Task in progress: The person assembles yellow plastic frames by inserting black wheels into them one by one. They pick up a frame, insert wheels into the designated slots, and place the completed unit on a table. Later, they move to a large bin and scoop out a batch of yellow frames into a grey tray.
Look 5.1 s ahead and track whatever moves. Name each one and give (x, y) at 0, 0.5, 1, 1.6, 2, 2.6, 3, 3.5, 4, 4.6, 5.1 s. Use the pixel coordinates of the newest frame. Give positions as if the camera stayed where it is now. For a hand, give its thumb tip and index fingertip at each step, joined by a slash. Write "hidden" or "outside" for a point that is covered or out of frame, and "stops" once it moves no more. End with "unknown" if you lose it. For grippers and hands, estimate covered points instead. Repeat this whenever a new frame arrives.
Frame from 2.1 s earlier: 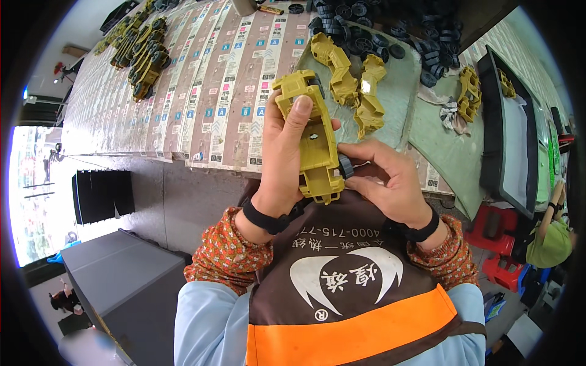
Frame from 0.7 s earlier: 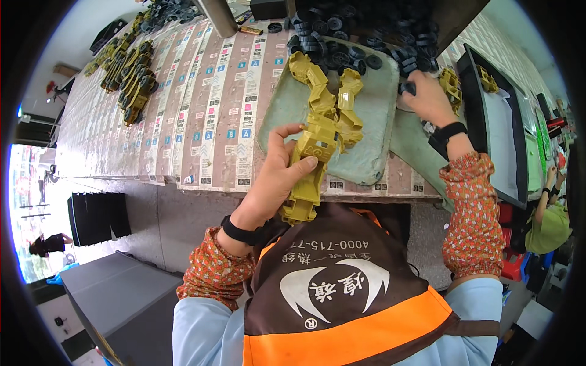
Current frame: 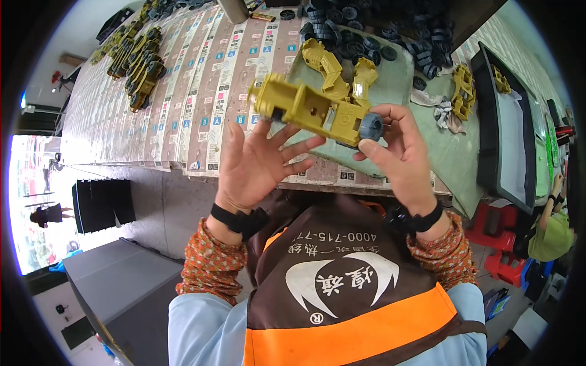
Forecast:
yellow plastic toy car frame: (313, 111) (283, 131) (288, 127) (287, 122) (294, 128) (292, 133) (308, 142) (308, 149) (303, 149) (307, 160) (200, 86)
black plastic wheel: (277, 113) hidden hidden hidden hidden hidden hidden hidden (275, 124) (282, 138) hidden
black plastic wheel: (371, 127) (338, 148) (328, 157) (327, 158) (322, 172) (321, 176) (333, 186) (333, 193) (330, 189) hidden hidden
black plastic wheel: hidden hidden hidden hidden (374, 57) (394, 90) (330, 104) (332, 111) (316, 114) (318, 127) hidden
left hand: (236, 122)/(285, 103) (280, 117)/(291, 101) (303, 122)/(293, 110) (288, 113)/(292, 98) (281, 117)/(290, 103) (287, 116)/(301, 110) (312, 128)/(305, 110) (316, 136)/(304, 112) (313, 138)/(295, 112) (318, 150)/(304, 123) (206, 104)/(194, 74)
right hand: (362, 147)/(371, 112) (341, 166)/(338, 129) (334, 193)/(330, 140) (350, 195)/(326, 142) (384, 61)/(374, 52) (399, 81)/(401, 76) (335, 110)/(335, 90) (335, 119)/(331, 102) (340, 131)/(332, 113) (343, 173)/(328, 130) (375, 144)/(362, 113)

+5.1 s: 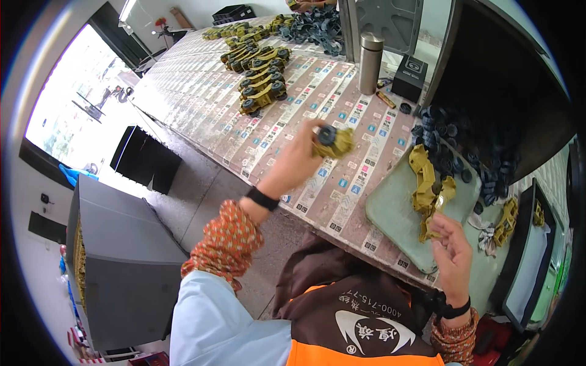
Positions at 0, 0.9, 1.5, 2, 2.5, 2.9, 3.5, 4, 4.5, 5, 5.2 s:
yellow plastic toy car frame: (331, 142) (268, 114) (264, 102) (258, 89) (257, 108) stops
yellow plastic toy car frame: (423, 177) (423, 177) (423, 177) (423, 177) (423, 177) (423, 170) (393, 184) (373, 189) (391, 215) (387, 223) (381, 224)
black plastic wheel: hidden hidden hidden hidden hidden hidden hidden (462, 179) (421, 214) (412, 226) (412, 225)
left hand: (321, 155)/(323, 124) (268, 115)/(271, 104) (272, 115)/(264, 99) (263, 105)/(261, 103) (390, 176)/(390, 167) (425, 189)/(415, 163) (393, 185)/(398, 181) (358, 177)/(378, 176) (374, 204)/(392, 205) (390, 236)/(389, 206) (386, 223)/(379, 200)
right hand: (436, 246)/(436, 221) (440, 259)/(437, 247) (430, 264)/(426, 259) (435, 263)/(432, 257) (442, 227)/(452, 207) (426, 225)/(437, 199) (460, 188)/(464, 173) (460, 183)/(465, 165) (424, 227)/(423, 199) (419, 237)/(412, 210) (414, 238)/(414, 211)

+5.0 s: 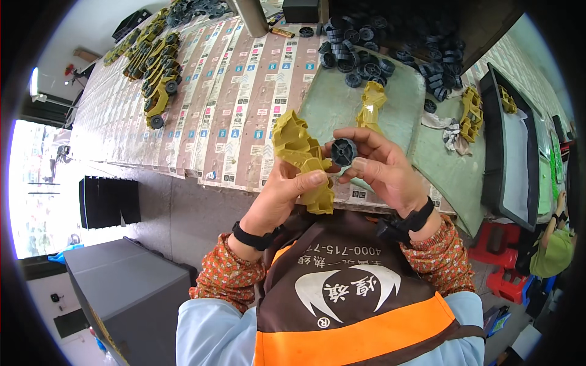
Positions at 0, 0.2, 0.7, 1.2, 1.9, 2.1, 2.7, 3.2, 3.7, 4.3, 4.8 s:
yellow plastic toy car frame: (304, 161) (298, 164) (308, 185) (314, 191) (328, 197) (336, 196) (335, 172) (310, 150) (303, 141) stops
black plastic wheel: (343, 152) (343, 151) (335, 156) (340, 156) (343, 164) (347, 162) (354, 129) (313, 101) (297, 93) (299, 99) (298, 100)
black plastic wheel: (429, 106) (429, 106) (429, 106) (429, 106) (429, 106) (429, 106) (429, 106) (427, 110) (386, 132) (347, 162) (338, 164)
left hand: (319, 173)/(314, 138) (308, 160)/(300, 136) (326, 173)/(301, 138) (321, 173)/(306, 145) (335, 186)/(311, 150) (341, 186)/(317, 147) (335, 158)/(333, 138) (305, 134)/(316, 122) (297, 126)/(305, 113) (307, 133)/(300, 117) (304, 135)/(297, 117)
right hand: (355, 162)/(338, 134) (351, 166)/(341, 133) (339, 175)/(335, 140) (342, 174)/(340, 139) (350, 211)/(346, 148) (363, 221)/(351, 146) (438, 108)/(439, 99) (428, 109)/(434, 101) (381, 138)/(387, 128) (351, 172)/(343, 149) (350, 194)/(340, 151)

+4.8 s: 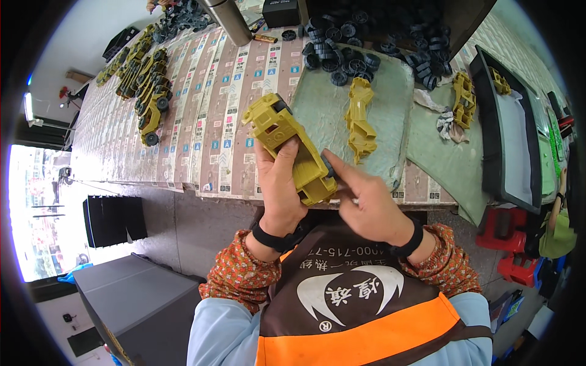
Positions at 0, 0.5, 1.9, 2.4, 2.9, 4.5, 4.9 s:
yellow plastic toy car frame: (293, 149) (299, 142) (284, 133) (284, 137) (288, 137) (281, 140) (296, 145)
black plastic wheel: (282, 105) (291, 94) hidden hidden hidden hidden hidden
black plastic wheel: (328, 166) (333, 164) hidden hidden hidden hidden (264, 125)
black plastic wheel: hidden hidden (349, 133) (334, 157) (333, 156) (319, 171) (323, 181)
black plastic wheel: hidden hidden hidden hidden hidden (334, 75) (310, 107)
left hand: (291, 139)/(283, 122) (297, 134)/(296, 116) (292, 136)/(296, 118) (298, 141)/(293, 123) (303, 142)/(292, 121) (280, 130)/(287, 118) (310, 141)/(293, 120)
right hand: (344, 194)/(330, 152) (364, 144)/(342, 125) (345, 147)/(352, 138) (337, 166)/(340, 156) (336, 166)/(338, 157) (344, 78)/(347, 68) (316, 116)/(318, 107)

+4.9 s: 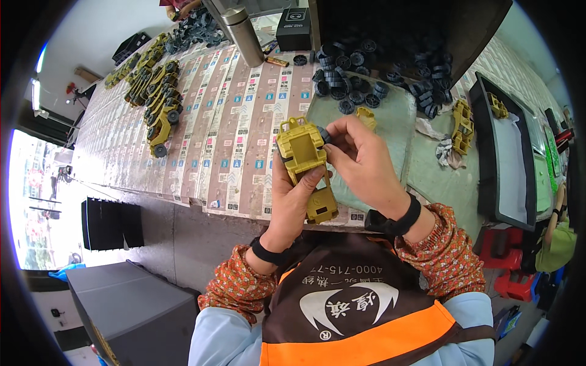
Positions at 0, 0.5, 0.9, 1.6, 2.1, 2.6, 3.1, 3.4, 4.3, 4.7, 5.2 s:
yellow plastic toy car frame: (308, 171) (305, 174) (310, 178) (307, 187) (274, 170) (188, 136) (176, 136) stops
yellow plastic toy car frame: (366, 121) (366, 121) (366, 121) (366, 121) (366, 121) (366, 121) (366, 121) (366, 121) (366, 121) (366, 121) (363, 148)
black plastic wheel: (280, 151) (283, 156) (287, 160) (286, 171) hidden hidden hidden hidden hidden hidden hidden
black plastic wheel: (330, 205) (333, 215) hidden hidden (311, 183) hidden hidden hidden hidden hidden hidden
black plastic wheel: (322, 135) (319, 142) (323, 141) (316, 159) (267, 138) hidden hidden hidden hidden hidden hidden
left hand: (320, 168)/(304, 146) (316, 167)/(306, 151) (319, 171)/(308, 154) (321, 179)/(315, 158) (267, 157)/(280, 151) (177, 133)/(186, 138) (191, 134)/(188, 128) (148, 146)/(144, 143) (147, 139)/(153, 142) (139, 151)/(136, 150) (256, 140)/(265, 130)
right hand: (327, 144)/(330, 136) (328, 151)/(326, 136) (329, 149)/(325, 136) (333, 182)/(320, 159) (334, 166)/(321, 142) (371, 173)/(358, 158) (401, 164)/(393, 152) (406, 172)/(397, 159) (395, 180)/(387, 175) (407, 173)/(401, 165) (370, 169)/(379, 152)

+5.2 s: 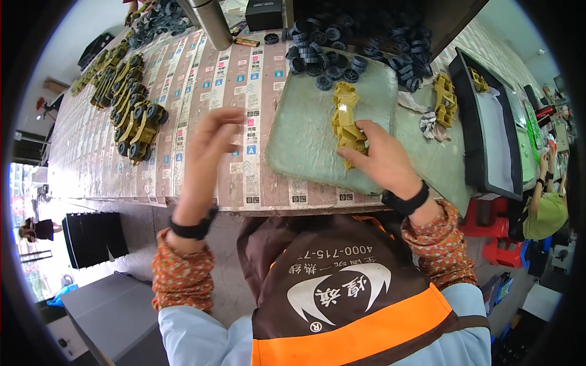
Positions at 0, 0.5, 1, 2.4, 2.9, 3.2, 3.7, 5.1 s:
yellow plastic toy car frame: (348, 124) (351, 142) (300, 159) (287, 184) (311, 193) (311, 194) (315, 192) (269, 161)
black plastic wheel: (351, 75) (351, 75) (349, 74) (333, 147) (327, 152) (329, 155) (318, 154) (256, 115)
black plastic wheel: (324, 82) (324, 82) (324, 82) (324, 82) (324, 82) (324, 82) (324, 82) (314, 101)
left hand: (230, 125)/(239, 113) (335, 143)/(321, 120) (271, 140)/(296, 131) (282, 166)/(293, 142) (318, 182)/(299, 158) (319, 183)/(297, 158) (322, 178)/(298, 159) (246, 140)/(269, 138)
right hand: (354, 146)/(362, 127) (359, 186)/(352, 149) (356, 78)/(351, 70) (340, 162)/(328, 133) (332, 168)/(325, 134) (335, 170)/(328, 136) (340, 208)/(328, 145) (320, 106)/(311, 88)

